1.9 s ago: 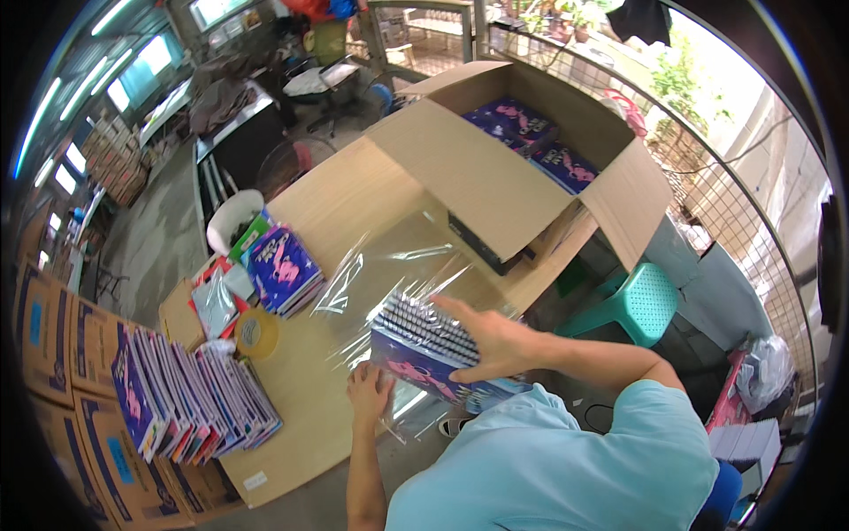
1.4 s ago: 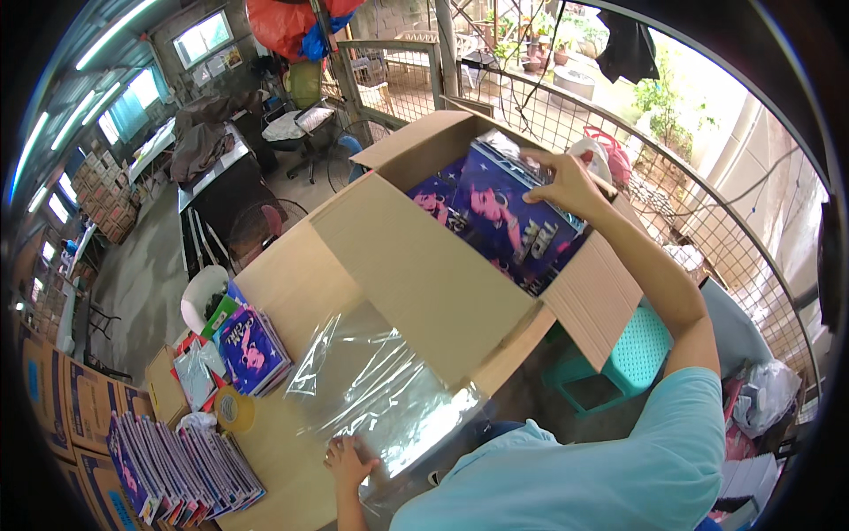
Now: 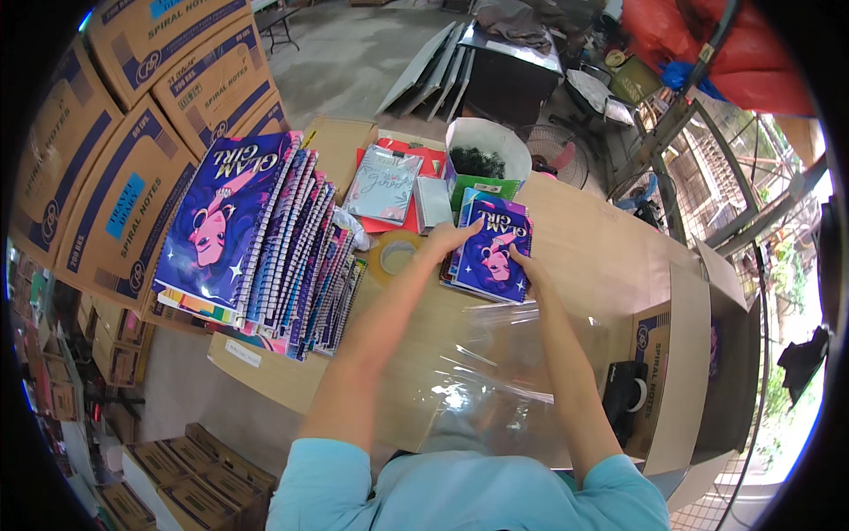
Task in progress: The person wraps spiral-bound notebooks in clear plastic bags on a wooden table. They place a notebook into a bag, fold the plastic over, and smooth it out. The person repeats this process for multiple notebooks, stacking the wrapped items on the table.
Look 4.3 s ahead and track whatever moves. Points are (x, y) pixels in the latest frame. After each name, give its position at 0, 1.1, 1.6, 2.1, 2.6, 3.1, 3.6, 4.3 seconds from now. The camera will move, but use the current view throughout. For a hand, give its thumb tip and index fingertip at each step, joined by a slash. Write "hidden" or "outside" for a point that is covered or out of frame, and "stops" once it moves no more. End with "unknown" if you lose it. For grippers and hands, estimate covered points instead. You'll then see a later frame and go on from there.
stack of spiral notebooks with blue-pink back cover: (492, 248) (535, 416) (560, 416) (553, 409) (548, 413) (538, 419) (536, 396) (541, 401)
clear plastic wrapping sheet: (511, 372) (511, 372) (511, 372) (511, 372) (511, 372) (511, 372) (511, 372) (521, 397)
left hand: (479, 223)/(454, 241) (504, 381)/(509, 379) (537, 440)/(530, 375) (533, 429)/(521, 375) (525, 431)/(516, 378) (500, 417)/(493, 407) (498, 407)/(507, 407) (481, 442)/(483, 440)
right hand: (506, 244)/(499, 252) (562, 424)/(584, 391) (550, 441)/(587, 387) (550, 420)/(569, 386) (544, 419)/(565, 390) (546, 381)/(554, 374) (520, 368)/(539, 356) (516, 462)/(525, 445)

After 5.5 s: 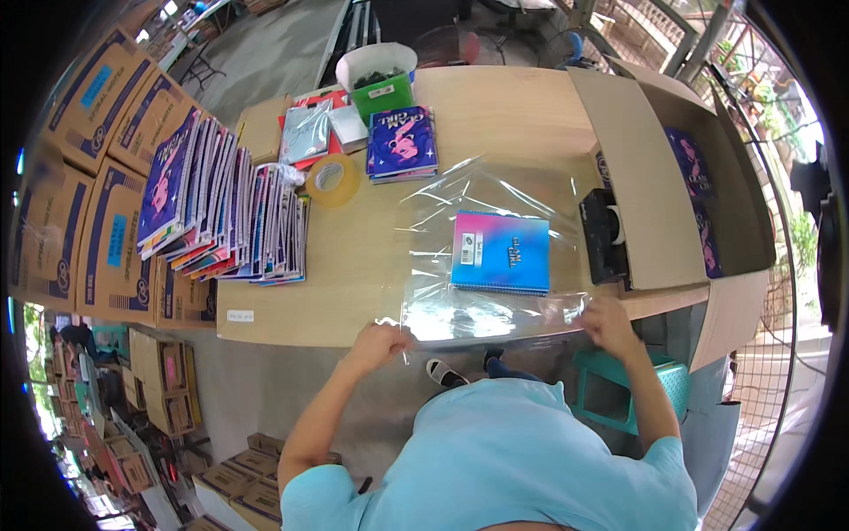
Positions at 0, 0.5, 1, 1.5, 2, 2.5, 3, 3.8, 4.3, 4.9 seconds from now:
left hand: (399, 345)/(405, 332) (414, 320)/(387, 296) (448, 311)/(458, 296) (521, 322)/(521, 284) (522, 317)/(521, 281) (515, 330)/(518, 293) (514, 331)/(518, 294) (517, 316)/(513, 281) (522, 313)/(513, 279) (505, 297)/(497, 269)
right hand: (581, 316)/(578, 311) (570, 359)/(564, 351) (587, 308)/(587, 305) (572, 252)/(574, 248) (476, 208)/(495, 218) (486, 203)/(496, 208) (505, 181)/(503, 164) (514, 229)/(503, 223) (508, 274)/(499, 266) (506, 288)/(502, 282)

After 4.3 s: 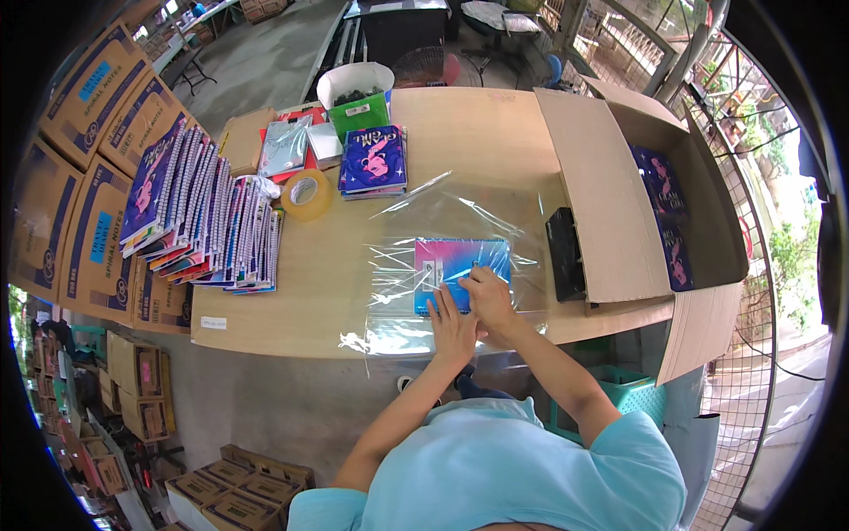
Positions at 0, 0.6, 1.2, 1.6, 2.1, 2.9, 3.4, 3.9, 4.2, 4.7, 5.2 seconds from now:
left hand: (484, 330)/(476, 297) (468, 314)/(461, 286) (445, 332)/(448, 306) (449, 315)/(454, 295) (448, 315)/(451, 297) (445, 314)/(448, 295) (449, 315)/(452, 296) (404, 314)/(385, 290) (442, 316)/(448, 317) (457, 331)/(411, 295) (450, 315)/(399, 267)
right hand: (470, 291)/(461, 283) (468, 304)/(464, 299) (468, 319)/(466, 290) (489, 303)/(479, 277) (548, 322)/(547, 308) (582, 307)/(582, 305) (460, 297)/(474, 300) (474, 321)/(493, 310) (438, 264)/(454, 230) (473, 305)/(497, 254) (499, 323)/(525, 249)

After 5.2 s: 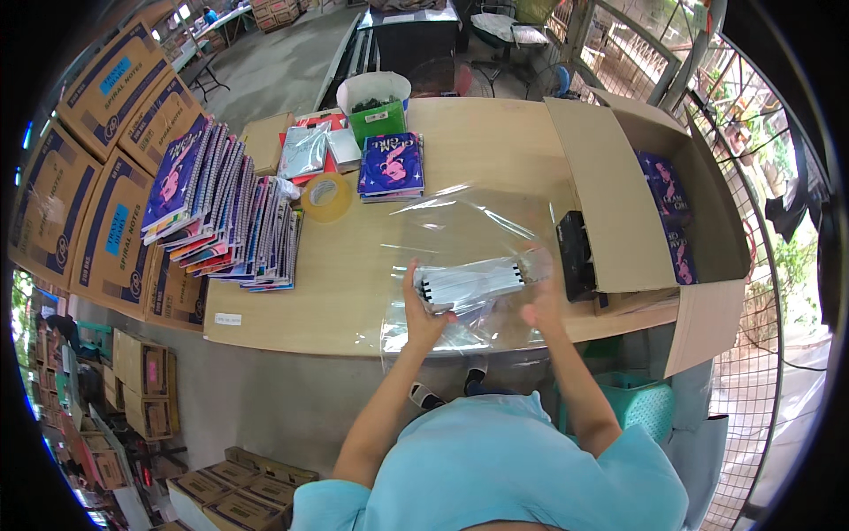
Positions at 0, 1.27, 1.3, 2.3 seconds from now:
left hand: (464, 312)/(415, 267) (466, 318)/(437, 291) (466, 321)/(441, 292) (440, 345)/(477, 292)
right hand: (512, 316)/(535, 247) (480, 327)/(486, 316) (489, 311)/(496, 300) (478, 280)/(473, 274)

